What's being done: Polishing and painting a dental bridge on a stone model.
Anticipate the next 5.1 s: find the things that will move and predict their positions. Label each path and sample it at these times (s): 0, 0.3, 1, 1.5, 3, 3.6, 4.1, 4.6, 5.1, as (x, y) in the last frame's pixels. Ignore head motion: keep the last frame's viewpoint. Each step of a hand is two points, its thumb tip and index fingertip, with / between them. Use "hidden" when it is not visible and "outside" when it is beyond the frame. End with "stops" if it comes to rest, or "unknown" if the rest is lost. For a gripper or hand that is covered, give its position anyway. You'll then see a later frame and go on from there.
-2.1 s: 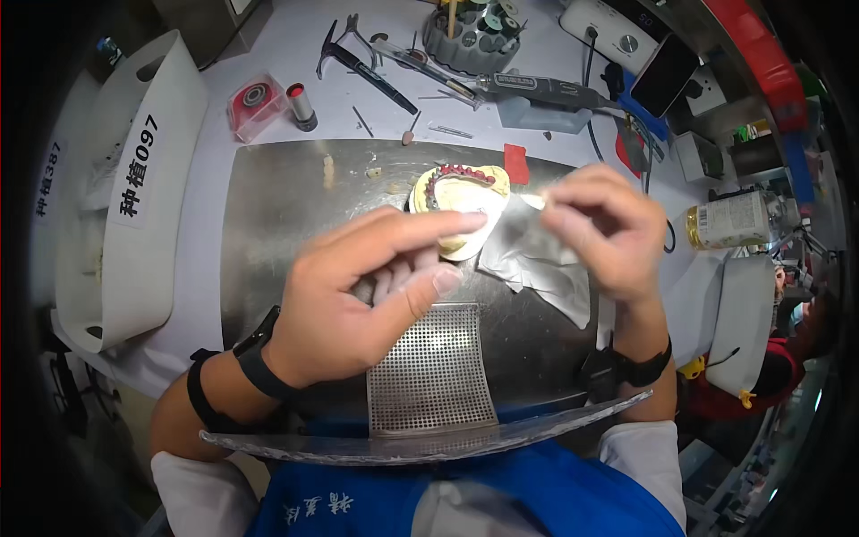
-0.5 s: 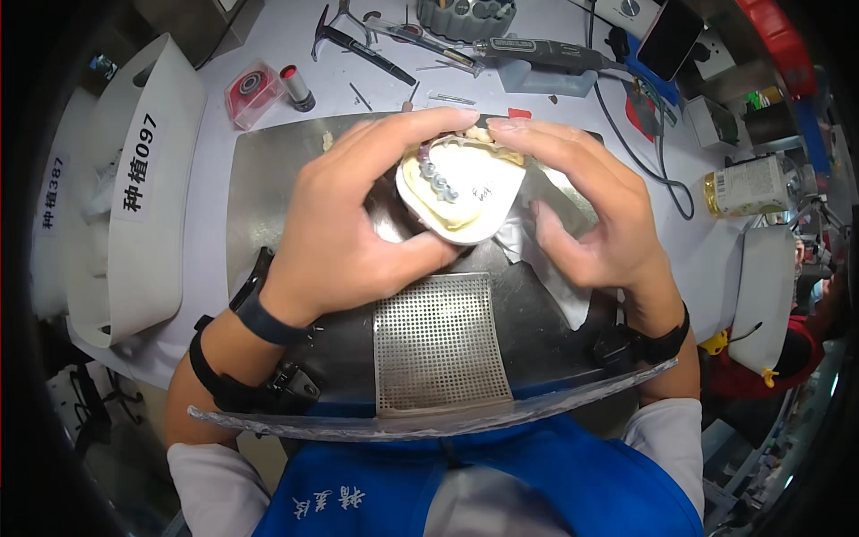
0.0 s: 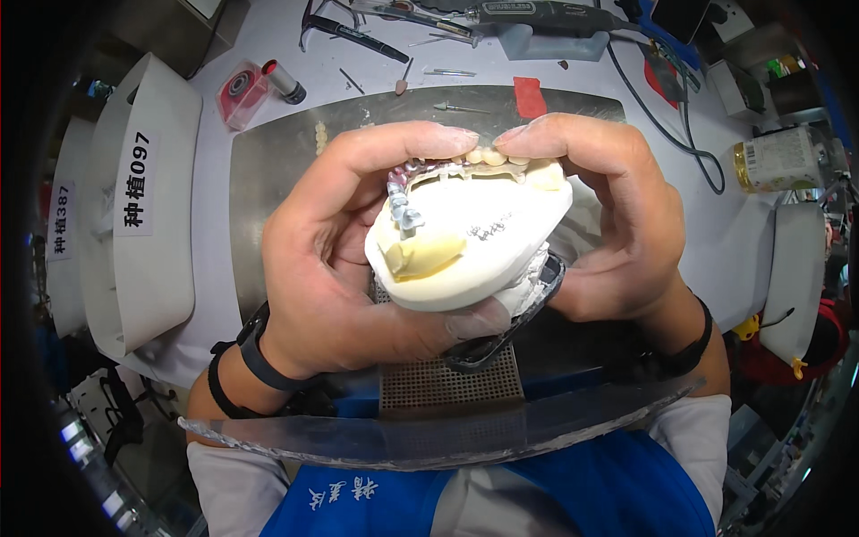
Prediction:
four-tooth ivory dental bridge: (494, 158) (495, 169) (497, 193) (497, 209) (489, 196) (489, 185) (476, 186) (474, 184) (475, 192)
stone dental model with metal framework: (467, 231) (466, 233) (488, 202) (497, 243) (489, 237) (487, 228) (480, 230) (477, 228) (483, 235)
left hand: (493, 399)/(452, 125) (480, 361)/(450, 132) (404, 191)/(413, 86) (529, 296)/(461, 116) (485, 259)/(444, 112) (446, 244)/(461, 155) (445, 244)/(440, 161) (458, 252)/(440, 160) (462, 270)/(446, 160)
right hand: (491, 265)/(523, 137) (502, 280)/(530, 156) (504, 289)/(537, 140) (471, 288)/(478, 187) (473, 277)/(494, 170) (468, 281)/(510, 171) (457, 294)/(506, 175) (465, 293)/(510, 178) (459, 300)/(512, 178)

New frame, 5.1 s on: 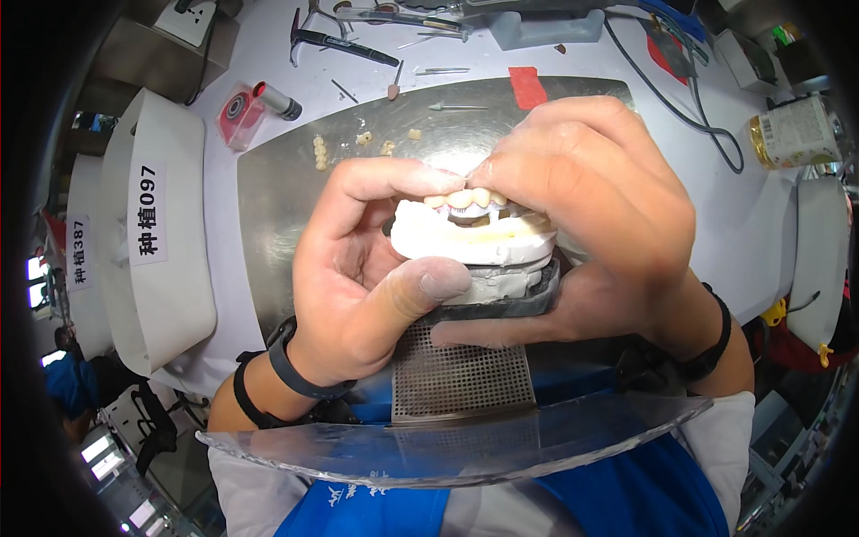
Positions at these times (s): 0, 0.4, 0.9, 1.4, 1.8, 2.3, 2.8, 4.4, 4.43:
four-tooth ivory dental bridge: (464, 199) (468, 211) (469, 214) (462, 222) (460, 238) (562, 167) (511, 177) (414, 151) (417, 149)
stone dental model with metal framework: (475, 244) (474, 256) (472, 258) (467, 262) (461, 252) (505, 260) (493, 276) (427, 194) (427, 190)
dark grey rotary handpiece: (516, 3) (516, 3) (516, 3) (516, 3) (516, 3) (516, 3) (516, 3) (485, 101) (490, 98)
left hand: (453, 283)/(431, 169) (449, 305)/(429, 191) (449, 329)/(418, 204) (459, 361)/(409, 190) (480, 396)/(405, 209) (479, 339)/(209, 157) (459, 330)/(403, 164) (433, 242)/(388, 144) (432, 245)/(388, 147)
right hand: (461, 309)/(502, 181) (453, 309)/(499, 190) (456, 325)/(497, 186) (478, 315)/(513, 187) (478, 300)/(481, 199) (494, 264)/(547, 116) (484, 309)/(556, 132) (478, 148)/(474, 72) (479, 150)/(473, 75)

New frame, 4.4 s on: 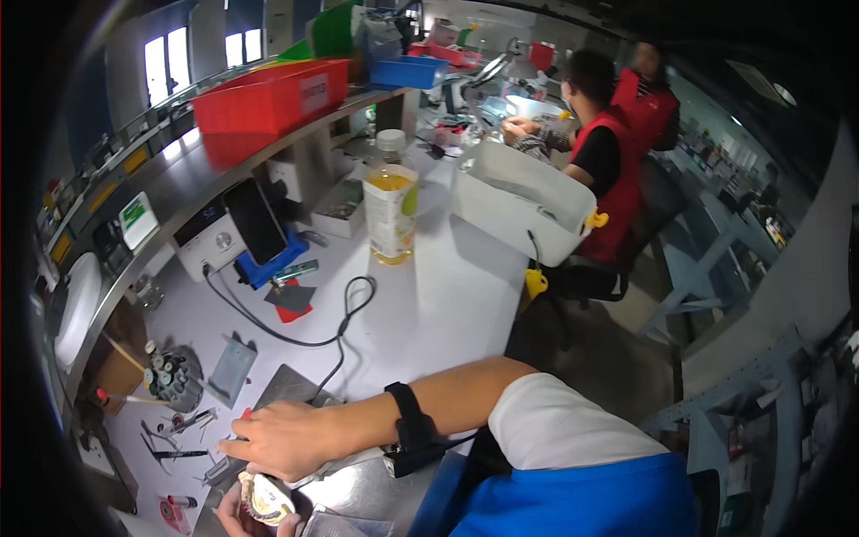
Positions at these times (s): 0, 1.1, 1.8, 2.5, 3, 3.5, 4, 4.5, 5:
dark grey rotary handpiece: (227, 466) (219, 492) (225, 489) (227, 498) (229, 489) (229, 490) (236, 435) (255, 468) (245, 461)
left hand: (294, 520)/(238, 492) (311, 514)/(251, 499) (310, 517)/(275, 496) (308, 515)/(282, 496) (310, 518)/(283, 497) (308, 518)/(284, 498) (291, 528)/(239, 491) (278, 520)/(223, 471) (279, 522)/(230, 472)
right hand: (263, 468)/(230, 439) (275, 474)/(227, 466) (279, 465)/(231, 463) (279, 471)/(232, 475) (279, 463)/(233, 466) (280, 466)/(234, 468) (262, 426)/(231, 414) (274, 429)/(244, 449) (267, 431)/(236, 448)

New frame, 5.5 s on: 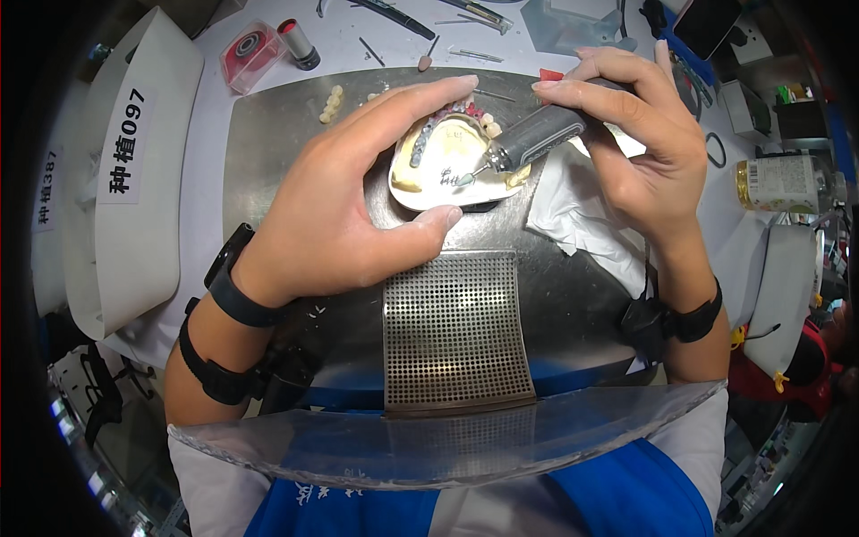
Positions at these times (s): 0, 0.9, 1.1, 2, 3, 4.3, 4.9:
four-tooth ivory dental bridge: (491, 128) (501, 146) (494, 128) hidden (486, 138) (481, 200) (480, 199)
stone dental model with metal framework: (455, 160) (459, 163) (459, 160) (464, 183) (470, 191) (494, 161) (494, 161)
dark grey rotary handpiece: (548, 130) (552, 102) (554, 132) (589, 10) stops
left hand: (436, 217)/(468, 90) (434, 218)/(467, 92) (440, 221)/(473, 93) (492, 266)/(479, 101) (487, 255)/(472, 121) (445, 228)/(458, 182) (448, 230)/(456, 185)
right hand: (598, 127)/(554, 92) (591, 120)/(545, 72) (602, 129)/(557, 95) (587, 64)/(579, 28) (504, 158)/(511, 138) (514, 239)/(484, 208) (512, 236)/(482, 206)

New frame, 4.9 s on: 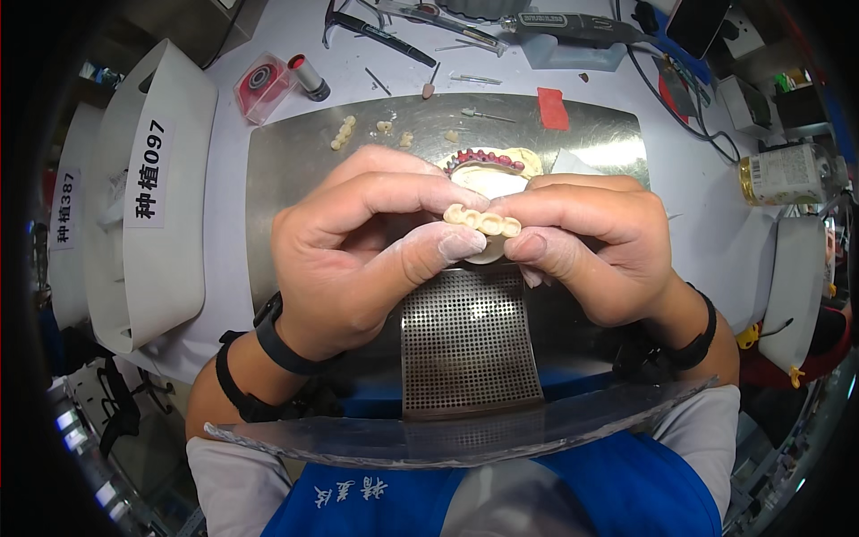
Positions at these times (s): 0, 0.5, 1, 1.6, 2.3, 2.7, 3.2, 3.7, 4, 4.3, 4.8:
four-tooth ivory dental bridge: (482, 220) (481, 220) (457, 201) (456, 203) (469, 213) (468, 221) (469, 231) (471, 238) (470, 238) (466, 237) (468, 229)
dark grey rotary handpiece: (573, 27) (573, 27) (573, 27) (682, 42) (677, 278) (664, 289) (662, 288) (662, 286) (668, 278) (666, 276) (679, 250)
left hand: (454, 249)/(460, 208) (453, 251)/(461, 205) (433, 226)/(441, 193) (452, 223)/(436, 187) (461, 243)/(439, 191) (463, 256)/(437, 202) (462, 264)/(437, 221) (464, 271)/(441, 232) (460, 270)/(437, 230) (459, 265)/(431, 226) (459, 259)/(430, 217)
right hand: (513, 252)/(484, 226) (512, 249)/(487, 223) (609, 75)/(588, 77) (674, 37)/(680, 51) (590, 265)/(609, 209) (549, 268)/(577, 230) (546, 260)/(573, 235) (554, 262)/(577, 238) (553, 257)/(575, 232) (555, 250)/(575, 226) (581, 237)/(592, 204)

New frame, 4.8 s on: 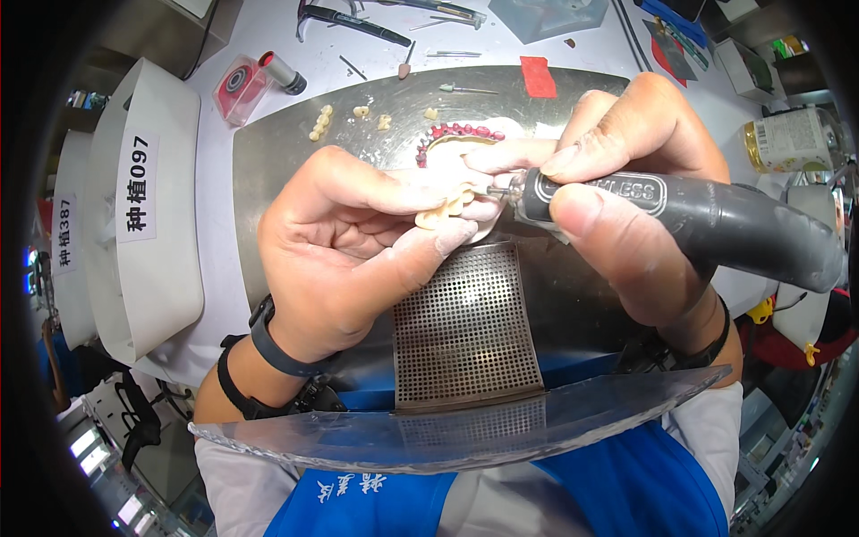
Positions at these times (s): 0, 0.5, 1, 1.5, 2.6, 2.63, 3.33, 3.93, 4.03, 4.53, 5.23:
dark grey rotary handpiece: (678, 215) (669, 224) (683, 202) (672, 233) (666, 256) (665, 256) (661, 258) (662, 262) (665, 261) (668, 279) (668, 275)
left hand: (440, 240)/(401, 198) (437, 241)/(399, 199) (438, 225)/(397, 188) (436, 230)/(395, 189) (435, 221)/(417, 163) (436, 222)/(419, 162) (436, 222)/(425, 163) (435, 227)/(415, 171) (438, 228)/(417, 172) (441, 239)/(421, 169) (443, 238)/(429, 172)
right hand: (563, 207)/(574, 168) (552, 215)/(564, 178) (595, 192)/(597, 150) (559, 217)/(572, 182) (554, 237)/(566, 195) (553, 236)/(565, 194) (541, 244)/(559, 207) (545, 242)/(568, 208) (535, 242)/(557, 202) (544, 263)/(567, 210) (538, 257)/(567, 209)

